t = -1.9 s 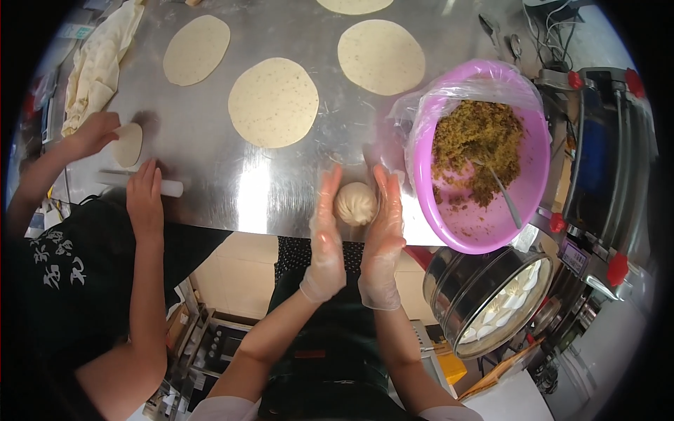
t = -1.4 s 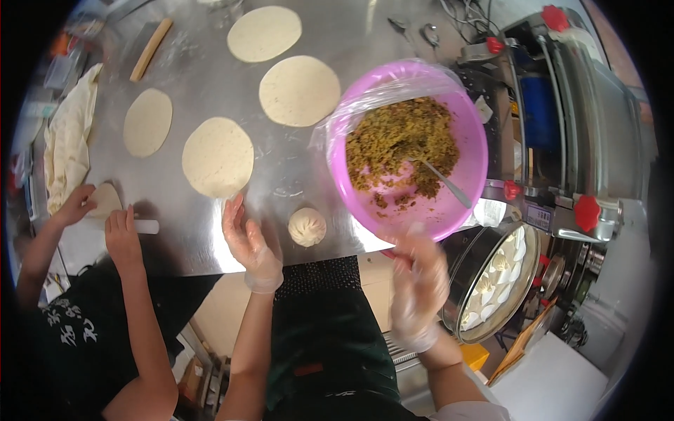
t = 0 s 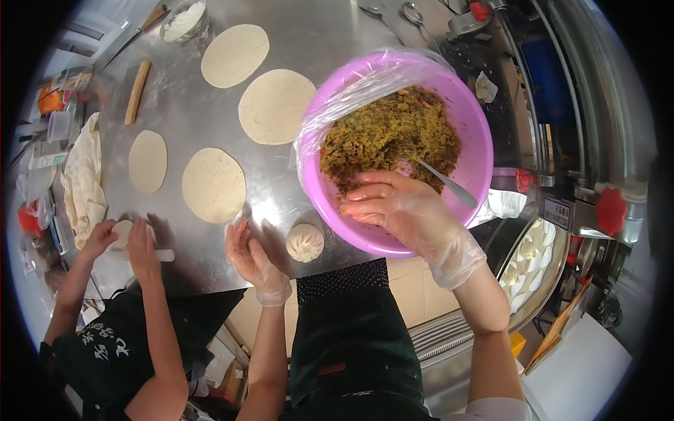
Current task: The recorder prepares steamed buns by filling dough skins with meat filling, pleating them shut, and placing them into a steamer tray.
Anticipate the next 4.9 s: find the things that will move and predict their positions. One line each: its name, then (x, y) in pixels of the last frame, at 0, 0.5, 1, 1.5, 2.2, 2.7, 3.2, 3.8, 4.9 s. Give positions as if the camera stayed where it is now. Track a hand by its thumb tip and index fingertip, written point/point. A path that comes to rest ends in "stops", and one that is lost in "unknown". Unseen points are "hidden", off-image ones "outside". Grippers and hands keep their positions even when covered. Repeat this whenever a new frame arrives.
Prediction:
pleated bun: (304, 242) (304, 242) (304, 242) (304, 242) (300, 243) (306, 248) (500, 313) (510, 281) hidden
left hand: (252, 242)/(231, 227) (326, 266)/(278, 236) (320, 254)/(305, 245) (320, 253)/(306, 245) (264, 248)/(258, 237) (258, 238)/(255, 226) (229, 238)/(222, 226) (279, 288)/(275, 279) (268, 269)/(261, 259)
right hand: (379, 201)/(363, 180) (343, 272)/(334, 238) (337, 262)/(313, 242) (342, 264)/(330, 241) (306, 265)/(300, 217) (310, 264)/(314, 229) (486, 318)/(508, 304) (502, 281)/(515, 277) (291, 248)/(288, 215)

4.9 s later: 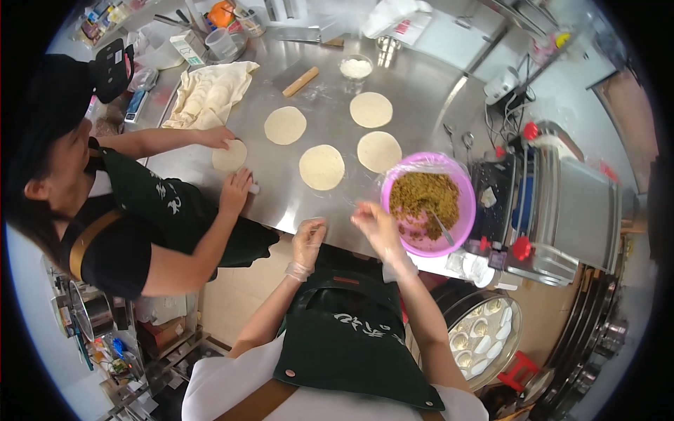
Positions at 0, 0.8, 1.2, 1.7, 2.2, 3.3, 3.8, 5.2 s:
round dough skin: (321, 167) (325, 174) (320, 180) (334, 198) (359, 197) (364, 212) (360, 214) (429, 195)
metal filling spoon: (441, 226) (441, 226) (441, 226) (441, 226) (437, 225) (424, 221) (424, 219) (441, 212)
left hand: (323, 231)/(322, 223) (306, 218)/(309, 213) (311, 206)/(325, 203) (314, 182)/(338, 166) (347, 176)/(368, 166) (352, 193)/(373, 193) (349, 193)/(372, 193) (432, 182)/(445, 182)
right hand: (354, 221)/(360, 205) (334, 162)/(338, 157) (331, 192)/(331, 187) (358, 212)/(361, 206) (443, 239)/(445, 224) (425, 229)/(426, 227) (431, 228)/(429, 217) (440, 239)/(447, 213)

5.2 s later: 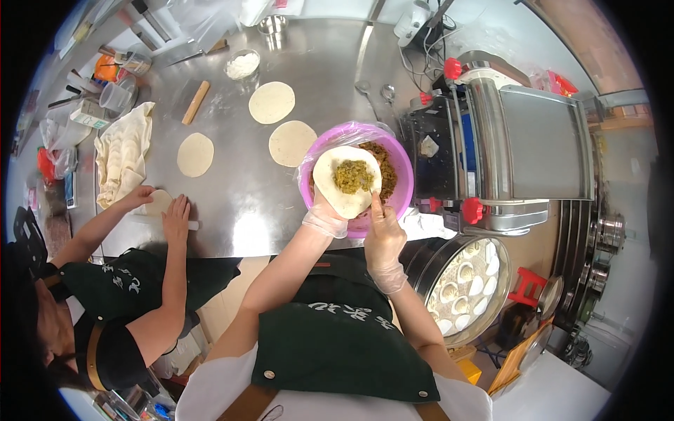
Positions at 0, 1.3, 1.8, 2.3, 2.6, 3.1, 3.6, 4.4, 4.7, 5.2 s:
round dough skin: (348, 181) (295, 217) (296, 220) (300, 223) (309, 227) (310, 227) (311, 227) (348, 187) (359, 183) (352, 182)
metal filling spoon: (371, 191) (356, 185) (353, 187) (350, 184) (351, 189) (380, 191) (343, 199) (378, 189) (387, 191) (375, 193)
left hand: (348, 164)/(365, 156) (287, 188)/(298, 194) (290, 192)/(296, 199) (287, 198)/(301, 196) (296, 206)/(316, 201) (297, 204)/(310, 205) (300, 202)/(314, 203) (368, 183)/(364, 168) (356, 156)/(371, 154) (341, 155)/(357, 155)
right hand: (380, 217)/(377, 191) (364, 196)/(360, 178) (361, 203)/(354, 189) (354, 195)/(349, 183) (358, 206)/(353, 192) (384, 201)/(382, 194) (347, 209)/(341, 204) (382, 217)/(380, 193) (386, 219)/(387, 194) (378, 223)/(378, 198)

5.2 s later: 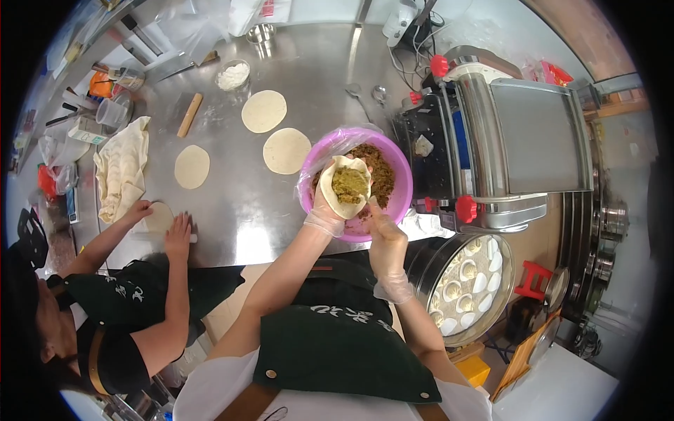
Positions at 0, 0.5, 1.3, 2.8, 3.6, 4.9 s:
round dough skin: (345, 186) (298, 204) (297, 222) (330, 194) (337, 189) (334, 180)
metal filling spoon: (368, 196) (364, 189) (346, 208) (363, 205) (364, 202) (389, 212)
left hand: (333, 160)/(349, 159) (284, 178)/(299, 175) (282, 201)/(293, 198) (317, 167)/(336, 165) (322, 161)/(343, 157) (325, 151)/(339, 151)
right hand: (373, 226)/(372, 200) (372, 208)/(368, 189) (352, 216)/(345, 206) (373, 232)/(373, 208) (379, 226)/(372, 201) (419, 235)/(401, 212)

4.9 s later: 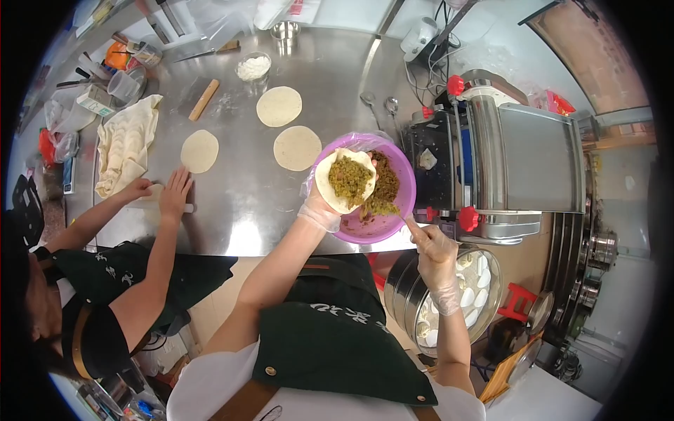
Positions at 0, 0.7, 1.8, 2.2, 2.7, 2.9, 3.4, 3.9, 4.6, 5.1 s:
round dough skin: (345, 180) (354, 186) (348, 180) (342, 182) (318, 185) (307, 191) (302, 197) (305, 199) (308, 206) (312, 219)
metal filling spoon: (398, 215) (379, 205) (375, 196) (364, 201) (388, 190) (379, 199) (393, 229) (393, 229) hidden hidden
left hand: (340, 152)/(354, 153) (345, 158)/(359, 160) (335, 153)/(352, 152) (326, 156)/(344, 153) (299, 158)/(321, 156) (287, 163)/(310, 158) (279, 175)/(308, 158) (275, 178)/(302, 156) (282, 184)/(309, 162) (291, 196)/(322, 174)
right hand: (421, 241)/(408, 217) (394, 229)/(388, 210) (376, 226)/(379, 200) (366, 219)/(368, 198) (389, 212)/(389, 192) (387, 214)/(385, 198) (335, 223)/(342, 211) (338, 217)/(344, 211) (348, 221)/(351, 202) (355, 227)/(353, 212)

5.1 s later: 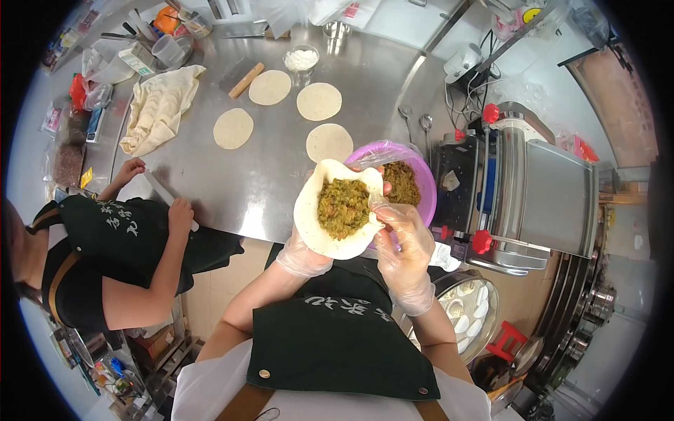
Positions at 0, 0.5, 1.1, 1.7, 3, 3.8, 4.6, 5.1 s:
round dough skin: (339, 208) (342, 211) (340, 218) (344, 224) (355, 224) (338, 218) (345, 219) (348, 218)
left hand: (325, 182)/(357, 169) (347, 204)/(374, 169) (337, 189)/(365, 187) (362, 210)/(372, 197) (368, 229)/(378, 202) (348, 213)/(357, 189) (362, 225)/(372, 199) (366, 218)/(378, 200)
right hand: (377, 226)/(380, 210) (377, 232)/(383, 216) (373, 234)/(374, 213) (371, 242)/(376, 218) (372, 236)/(378, 215) (365, 237)/(371, 223) stops

